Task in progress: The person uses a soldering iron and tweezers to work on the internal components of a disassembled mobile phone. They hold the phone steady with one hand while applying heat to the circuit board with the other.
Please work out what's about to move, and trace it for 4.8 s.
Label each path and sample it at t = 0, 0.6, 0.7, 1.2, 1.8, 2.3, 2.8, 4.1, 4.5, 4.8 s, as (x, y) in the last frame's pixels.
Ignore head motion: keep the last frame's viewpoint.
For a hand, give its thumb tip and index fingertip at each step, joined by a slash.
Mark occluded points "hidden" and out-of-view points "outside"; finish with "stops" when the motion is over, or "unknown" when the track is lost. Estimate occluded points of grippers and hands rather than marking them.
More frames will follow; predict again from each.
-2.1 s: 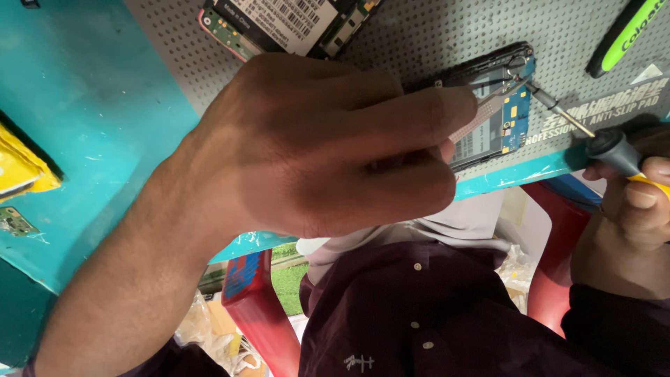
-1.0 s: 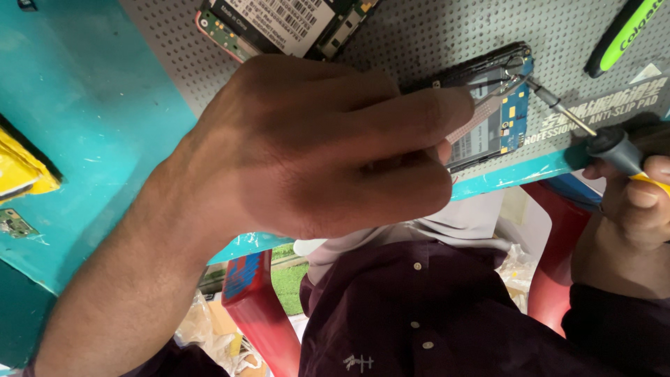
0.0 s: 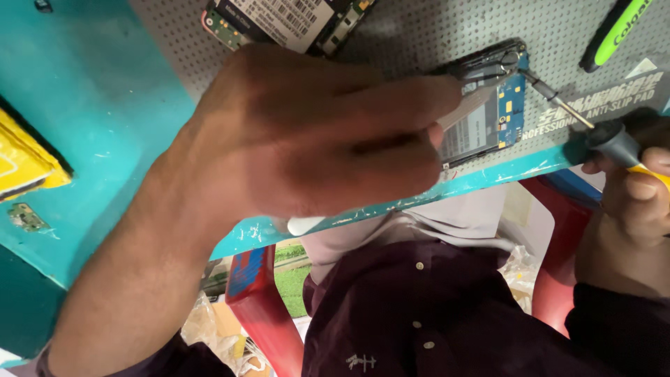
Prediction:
yellow and gray soldering iron: (619, 147) (578, 117) (578, 114) (586, 121) (574, 124) (574, 129) (575, 132) (541, 92) (536, 90) (532, 96)
metal tweezers: (446, 120) (389, 140) (408, 145) (455, 149) (338, 146) (448, 150) (458, 153) (411, 133) (385, 154) (396, 161)
left hand: (387, 131)/(376, 156) (428, 136)/(386, 135) (426, 136)/(386, 142) (435, 160)/(413, 163) (338, 97)/(371, 89) (391, 167)/(425, 164) (409, 169)/(443, 167) (387, 152)/(423, 142) (363, 175)/(426, 156) (375, 221)/(397, 177)
right hand: (639, 175)/(632, 164) (596, 144)/(607, 122) (595, 144)/(609, 124) (606, 150)/(613, 130) (594, 153)/(601, 134) (596, 159)/(601, 139) (595, 164)/(599, 150) (558, 119)/(569, 106) (553, 116)/(565, 102) (548, 117)/(563, 106)

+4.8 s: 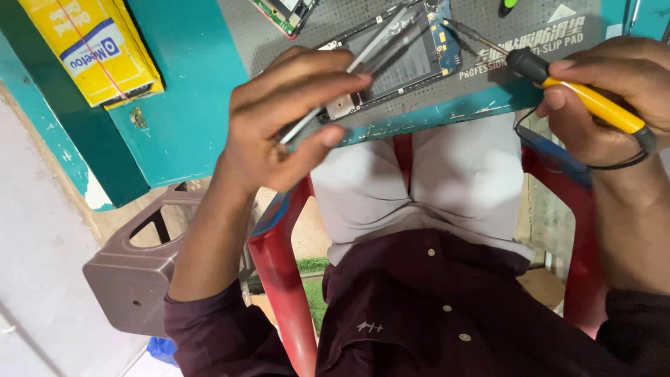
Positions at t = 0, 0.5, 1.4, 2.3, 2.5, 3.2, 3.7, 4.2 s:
yellow and gray soldering iron: (532, 67) (543, 72) (534, 83) (533, 78) stops
metal tweezers: (351, 71) (355, 55) (365, 66) (370, 57) (369, 58) (365, 57) (371, 61) (370, 60)
left hand: (338, 129)/(351, 85) (347, 78)/(350, 35) (363, 80)/(354, 59) (364, 73)/(355, 53) stops
right hand: (551, 88)/(564, 74) (561, 98)/(574, 83) (549, 108)/(569, 87) (544, 103)/(565, 85) (545, 107)/(564, 87) (550, 103)/(566, 83) (550, 105)/(564, 85) (552, 106)/(565, 89)

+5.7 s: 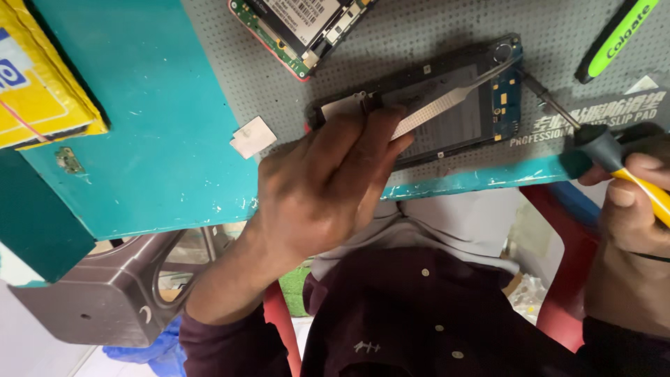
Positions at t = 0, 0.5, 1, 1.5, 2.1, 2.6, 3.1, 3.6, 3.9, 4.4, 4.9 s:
yellow and gray soldering iron: (605, 151) (661, 154) outside outside outside outside outside outside outside outside outside
metal tweezers: (419, 118) (445, 116) (454, 114) (457, 114) stops
left hand: (409, 144)/(394, 109) (423, 151)/(411, 104) (428, 157)/(411, 107) (421, 157)/(407, 107) stops
right hand: (620, 187)/(603, 198) outside/(664, 183) outside outside outside outside outside outside outside outside outside

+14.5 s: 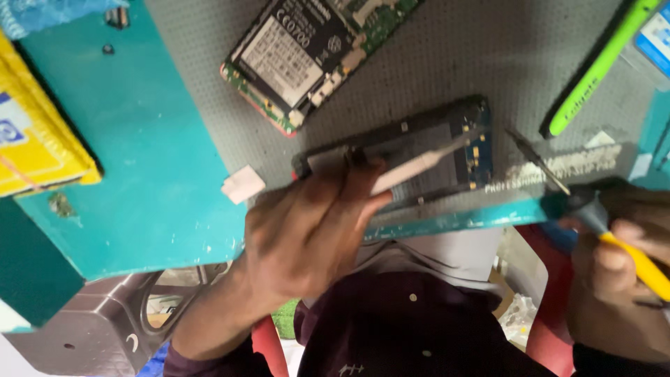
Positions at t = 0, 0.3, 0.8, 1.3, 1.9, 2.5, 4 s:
yellow and gray soldering iron: (590, 214) (585, 248) (573, 177) (613, 136) (669, 141) (587, 145) (582, 153)
metal tweezers: (396, 176) (398, 195) (396, 155) (398, 136) (401, 138) (404, 136) (414, 140)
left hand: (384, 199)/(368, 164) (388, 208)/(369, 171) (384, 177)/(373, 148) (388, 157)/(380, 138) (391, 161)/(378, 139) (393, 160)/(379, 137) (403, 168)/(385, 138)
right hand: (611, 226)/(579, 213) (627, 263)/(590, 250) (592, 199)/(608, 178) (652, 167)/(645, 152) outside (594, 182)/(622, 163) (589, 180)/(618, 168)

